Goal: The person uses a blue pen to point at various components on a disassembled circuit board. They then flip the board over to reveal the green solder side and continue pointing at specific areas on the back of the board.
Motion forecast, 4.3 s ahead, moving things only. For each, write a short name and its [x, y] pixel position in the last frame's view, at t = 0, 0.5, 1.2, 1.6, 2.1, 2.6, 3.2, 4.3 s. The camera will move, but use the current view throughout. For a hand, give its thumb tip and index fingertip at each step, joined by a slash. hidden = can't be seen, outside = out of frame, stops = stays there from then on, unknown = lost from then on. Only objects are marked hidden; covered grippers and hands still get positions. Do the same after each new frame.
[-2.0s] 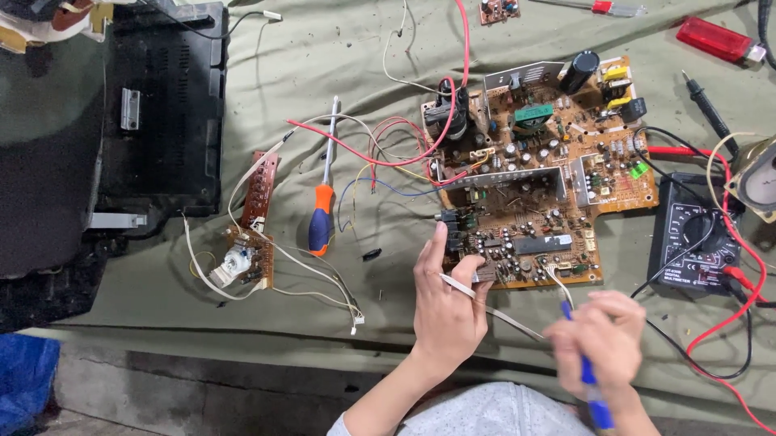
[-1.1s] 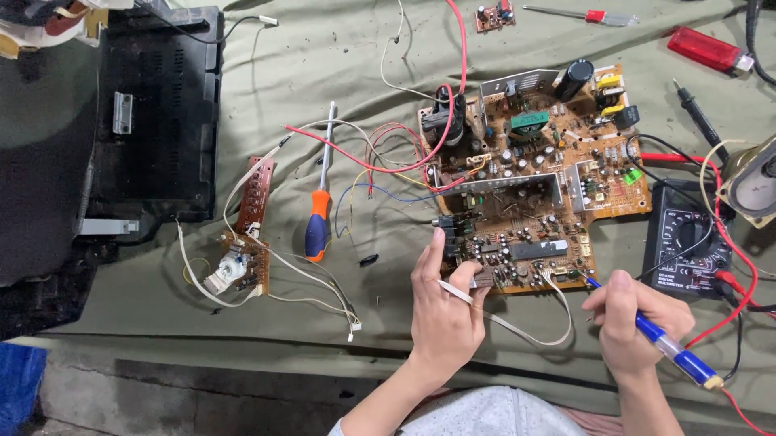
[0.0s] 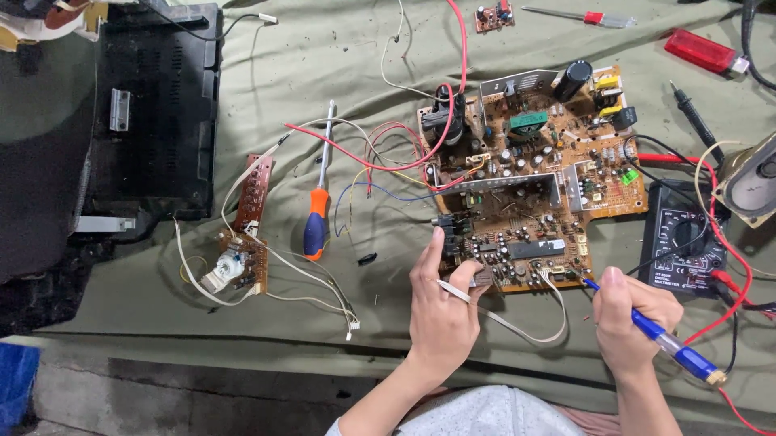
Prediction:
blue pen: [654, 331] [658, 333] [660, 337] [660, 339] [662, 338] [670, 333] [670, 333] [662, 339]
left hand: [483, 281]/[476, 265] [481, 279]/[479, 264] [485, 280]/[479, 264] [484, 278]/[479, 265] [485, 282]/[482, 265] [487, 283]/[482, 263] [486, 281]/[482, 262] [470, 292]/[465, 264]
right hand: [614, 268]/[602, 325] [618, 273]/[609, 326] [618, 277]/[611, 328] [619, 278]/[604, 323] [619, 276]/[611, 327] [632, 273]/[615, 327] [629, 271]/[624, 328] [628, 286]/[610, 335]

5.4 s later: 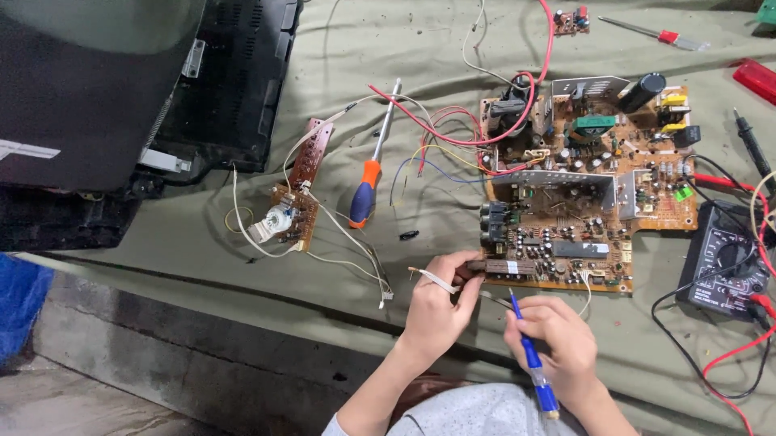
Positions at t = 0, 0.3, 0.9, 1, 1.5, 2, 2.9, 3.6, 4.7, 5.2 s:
blue pen: [530, 352] [514, 356] [512, 345] [512, 343] [513, 347] [515, 344] [520, 344] [524, 344] [531, 344] [539, 349]
white ribbon cable: [500, 302] [502, 297] [458, 296] [459, 295] [517, 294] stops
left hand: [477, 277]/[479, 257] [477, 273]/[479, 254] [491, 276]/[486, 253] [489, 274]/[487, 252] [490, 273]/[484, 252] [491, 273]/[485, 253] stops
right hand: [506, 318]/[520, 328] [492, 315]/[507, 330] [493, 305]/[509, 323] [493, 304]/[509, 322] [494, 315]/[508, 323] [497, 311]/[511, 320] [501, 311]/[518, 327] [510, 309]/[525, 325] [516, 311]/[529, 319] [521, 314]/[535, 325]

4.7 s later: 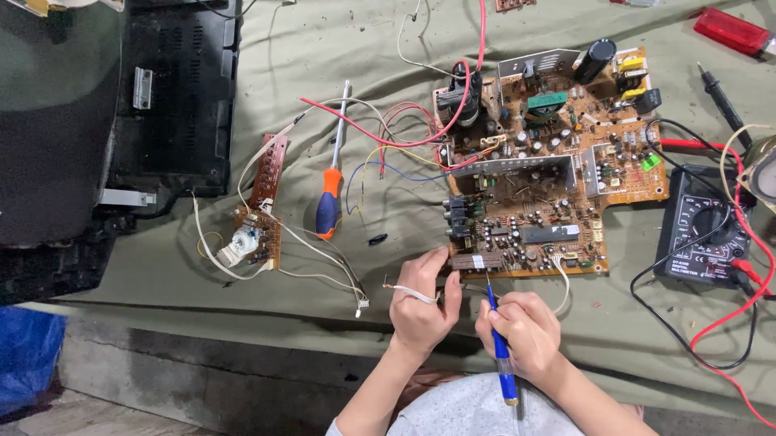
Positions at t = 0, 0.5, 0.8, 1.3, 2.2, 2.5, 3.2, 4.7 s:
blue pen: [500, 340] [508, 345] [508, 341] [508, 340] [519, 346] [520, 345] [522, 345] [527, 344]
white ribbon cable: [478, 288] [480, 290] [479, 288] [478, 289] [490, 297] stops
left hand: [456, 274]/[444, 252] [455, 273]/[443, 252] [455, 273]/[443, 251] [454, 272]/[442, 251] [461, 276]/[449, 253] [462, 278]/[450, 255] [462, 279]/[450, 256] [473, 277]/[450, 257]
right hand: [483, 307]/[495, 315] [488, 311]/[501, 321] [488, 307]/[503, 320] [488, 304]/[500, 316] [496, 314]/[511, 320] [495, 314]/[512, 320] [499, 310]/[516, 321] [506, 308]/[523, 321]

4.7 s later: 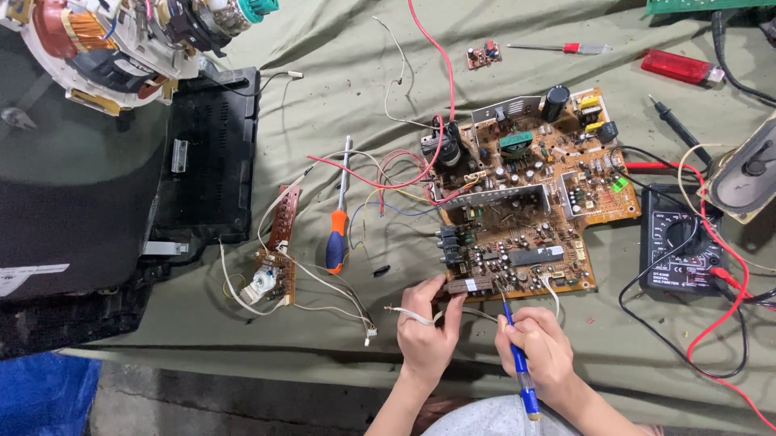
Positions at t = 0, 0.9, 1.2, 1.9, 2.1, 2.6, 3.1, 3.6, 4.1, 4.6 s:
blue pen: [519, 357] [538, 320] [512, 299] [538, 304] [536, 278] [511, 270] [493, 266] [499, 273] [500, 276] [508, 283]
white ribbon cable: [484, 315] [478, 321] [466, 301] [464, 292] [466, 293] [416, 309] [414, 307] [414, 308] [412, 307] [407, 306]
left hand: [462, 296]/[441, 279] [438, 292]/[430, 272] [432, 281]/[427, 266] [433, 277]/[429, 265] [445, 277]/[433, 265] stops
right hand: [498, 325]/[513, 335] [507, 307]/[523, 307] [495, 296]/[497, 280] [523, 317]/[519, 285] [519, 268]/[510, 270] [490, 256]/[484, 265] [471, 254]/[468, 265] [478, 262]/[474, 272] [487, 272]/[479, 267] [497, 284]/[488, 274]

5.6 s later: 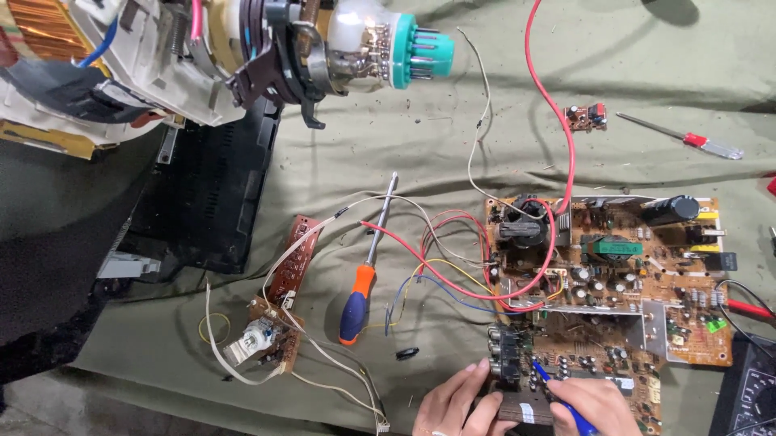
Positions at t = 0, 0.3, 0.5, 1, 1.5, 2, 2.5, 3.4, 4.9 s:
right hand: [555, 407]/[549, 382] [551, 397]/[549, 377] [551, 397]/[547, 374] [552, 396]/[549, 376] [552, 402]/[552, 376] [544, 395]/[545, 373] [556, 397]/[547, 378] [544, 398]/[551, 379] [538, 402]/[541, 376]

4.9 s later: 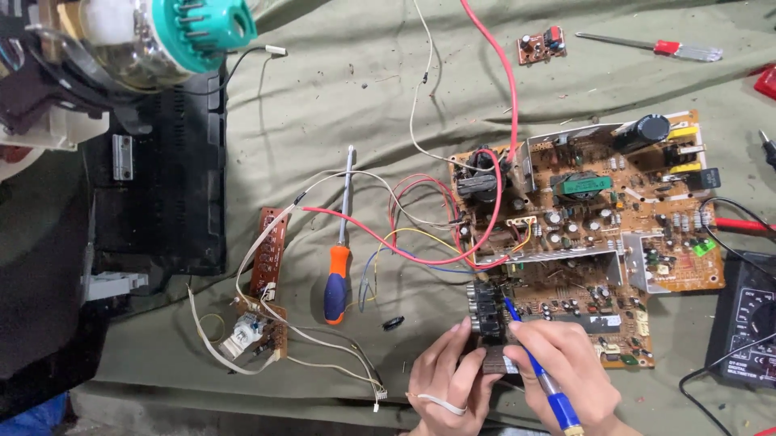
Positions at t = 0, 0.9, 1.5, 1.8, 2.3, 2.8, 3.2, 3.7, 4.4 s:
blue pen: [538, 367] [534, 366] [550, 361] [550, 362] [550, 362] [546, 363] [544, 363] [552, 368] [554, 367]
right hand: [512, 353]/[513, 327] [509, 349]/[512, 329] [526, 343]/[525, 324] [526, 342]/[524, 325] [527, 342]/[525, 326] [519, 343]/[521, 327] [518, 344]/[521, 324] [527, 348]/[528, 330] [528, 345]/[528, 330]

